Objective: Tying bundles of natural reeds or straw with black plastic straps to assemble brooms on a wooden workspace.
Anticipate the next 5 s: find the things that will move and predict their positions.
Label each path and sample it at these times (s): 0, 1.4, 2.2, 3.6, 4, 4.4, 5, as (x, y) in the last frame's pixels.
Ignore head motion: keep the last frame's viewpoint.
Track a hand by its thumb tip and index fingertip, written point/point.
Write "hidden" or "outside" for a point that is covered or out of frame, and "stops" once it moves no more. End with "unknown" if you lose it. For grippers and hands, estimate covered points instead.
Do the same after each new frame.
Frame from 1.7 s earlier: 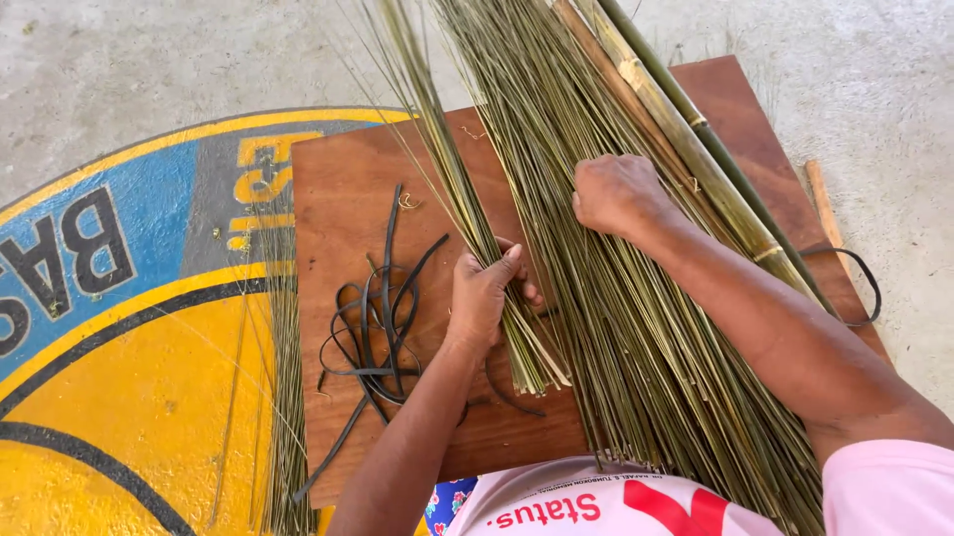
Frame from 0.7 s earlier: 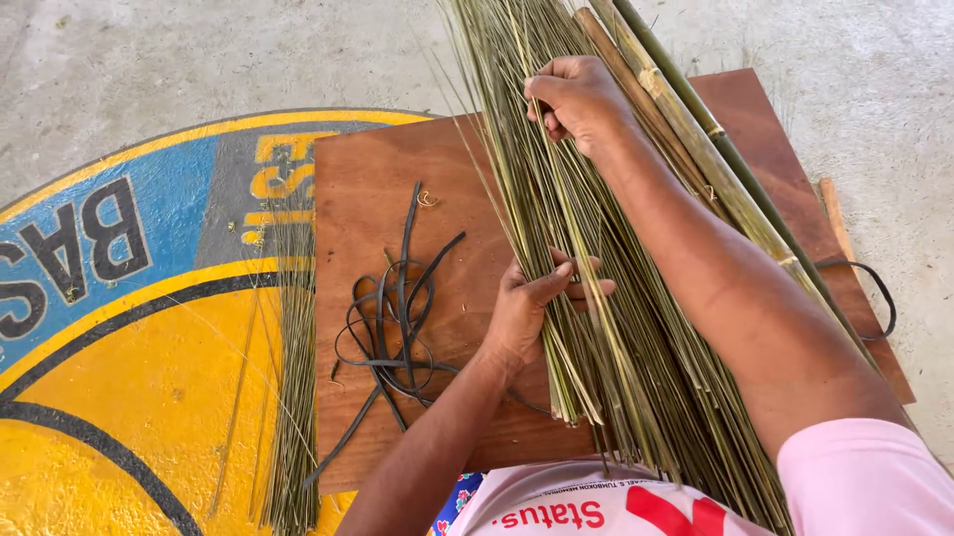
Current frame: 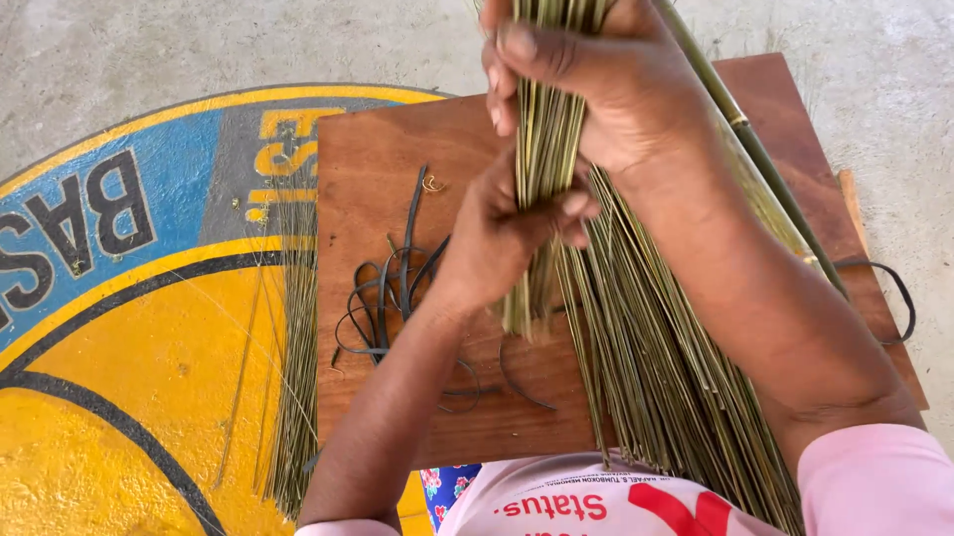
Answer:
bundle of green reeds: (549, 119) (499, 200) (495, 195) (500, 105) (509, 123) (522, 125) (484, 174)
left hand: (580, 194)/(582, 170) (556, 262)/(556, 259) (554, 266)/(546, 253) (552, 197)/(555, 187) (548, 226)/(536, 206) (543, 232)/(534, 215) (555, 233)/(549, 234)
right hand: (519, 40)/(501, 36) (579, 181)/(612, 162) (606, 154)/(601, 163) (449, 65)/(453, 38) (474, 216)/(481, 215) (489, 199)/(489, 199) (601, 183)/(636, 168)

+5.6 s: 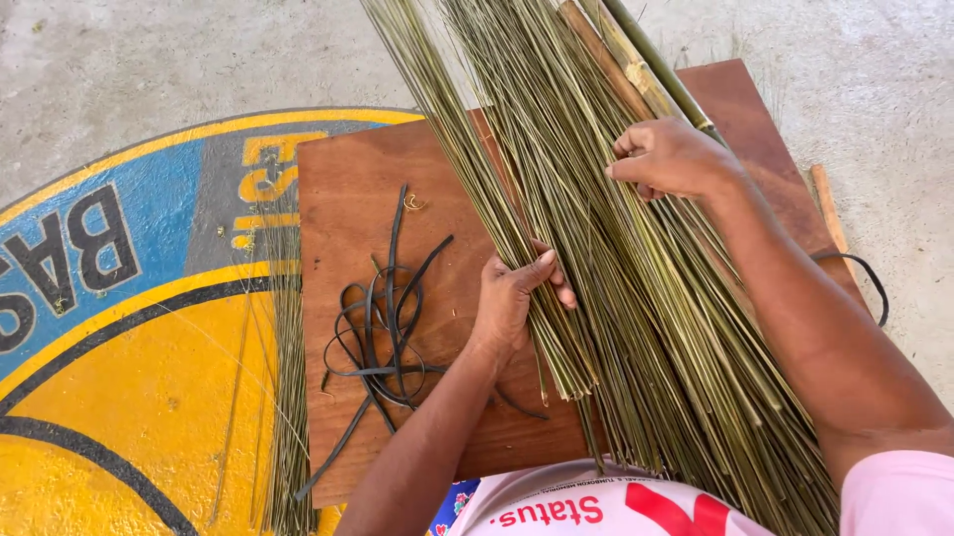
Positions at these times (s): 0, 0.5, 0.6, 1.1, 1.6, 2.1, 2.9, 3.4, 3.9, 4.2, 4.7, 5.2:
bundle of green reeds: (480, 186) (490, 183) (490, 181) (441, 140) (458, 144) (453, 150) (396, 162) (394, 146) (375, 154) (393, 157) (385, 158) (376, 159)
small bunch of reeds: (648, 216) (754, 195) (766, 193) (638, 149) (588, 136) (499, 139) hidden hidden hidden hidden hidden hidden
small bunch of reeds: hidden hidden hidden hidden hidden hidden hidden hidden (618, 210) (634, 211) (820, 142) hidden
left hand: (551, 253)/(544, 249) (554, 250)/(547, 243) (556, 248)/(549, 241) (505, 201)/(502, 177) (518, 203)/(517, 172) (535, 244)/(522, 204) (537, 290)/(536, 255) (471, 225)/(463, 211) (476, 233)/(461, 203) (484, 235)/(470, 208) (475, 234)/(465, 212) (466, 225)/(458, 202)
right hand: (612, 169)/(618, 168) (734, 118)/(713, 127) (746, 98)/(725, 116) outside outside/(547, 21) (502, 122)/(494, 119) (545, 181)/(591, 154) (571, 185)/(591, 165) (592, 157)/(596, 161) (605, 148)/(608, 156) outside unknown

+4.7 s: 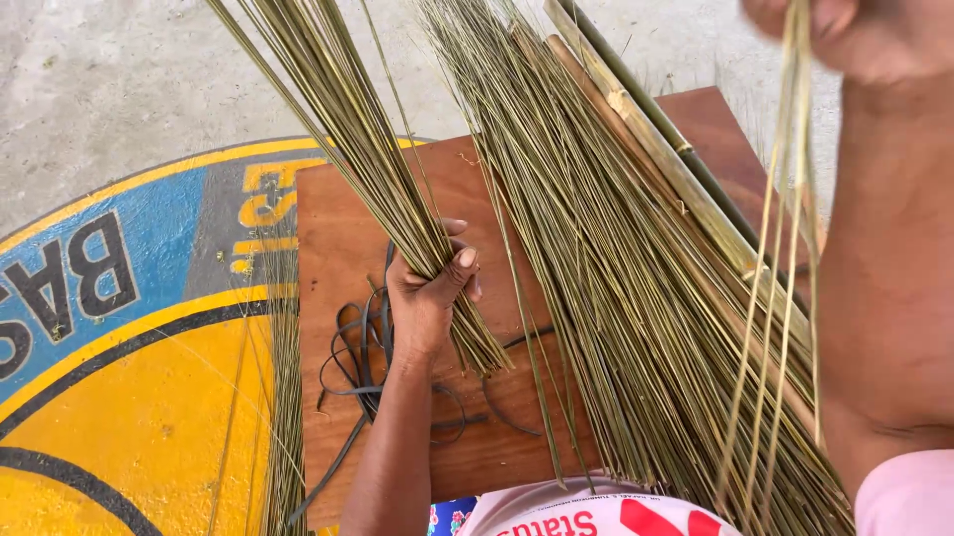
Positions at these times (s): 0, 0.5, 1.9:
bundle of green reeds: (385, 179) (376, 179) (474, 159)
left hand: (471, 251)/(462, 230) (462, 242)/(455, 219) (518, 263)/(509, 257)

